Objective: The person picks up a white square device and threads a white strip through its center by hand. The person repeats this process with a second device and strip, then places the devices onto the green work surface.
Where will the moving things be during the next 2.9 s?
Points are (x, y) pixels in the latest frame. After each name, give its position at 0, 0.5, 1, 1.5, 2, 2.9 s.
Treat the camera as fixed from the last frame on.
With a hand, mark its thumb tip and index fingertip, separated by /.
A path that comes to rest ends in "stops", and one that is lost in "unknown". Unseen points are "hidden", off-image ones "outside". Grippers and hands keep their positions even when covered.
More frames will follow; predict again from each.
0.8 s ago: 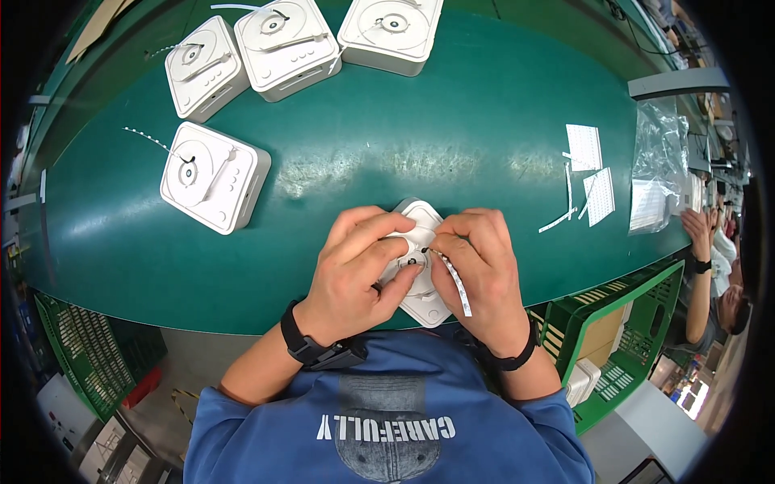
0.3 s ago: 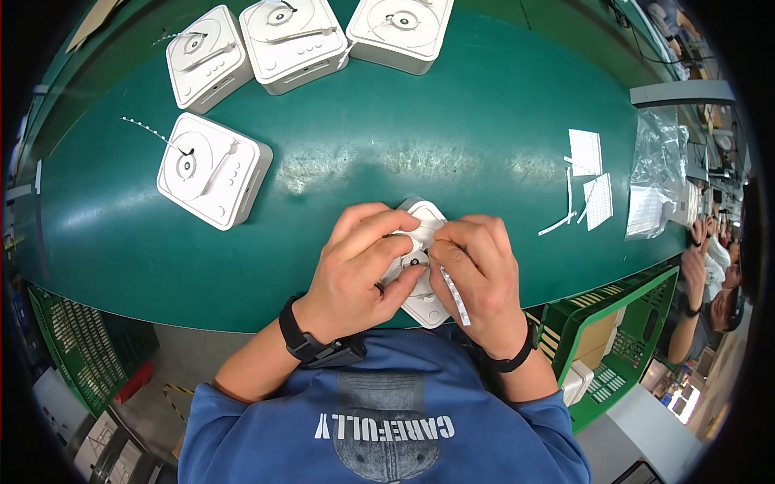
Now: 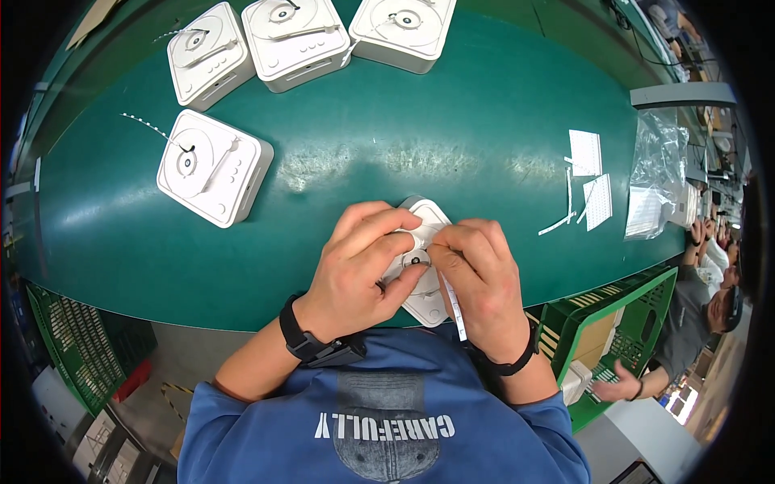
thin white strip: (452, 296) (471, 277) (450, 293) (457, 284) (438, 268) hidden
left hand: (416, 267)/(410, 244) (417, 266)/(411, 245) (414, 265)/(414, 247) (412, 263)/(422, 245) (395, 266)/(398, 231) (389, 265)/(399, 243)
right hand: (437, 271)/(432, 249) (446, 262)/(439, 245) (443, 267)/(435, 250) (441, 262)/(438, 241) (437, 262)/(432, 246) (421, 263)/(423, 251)

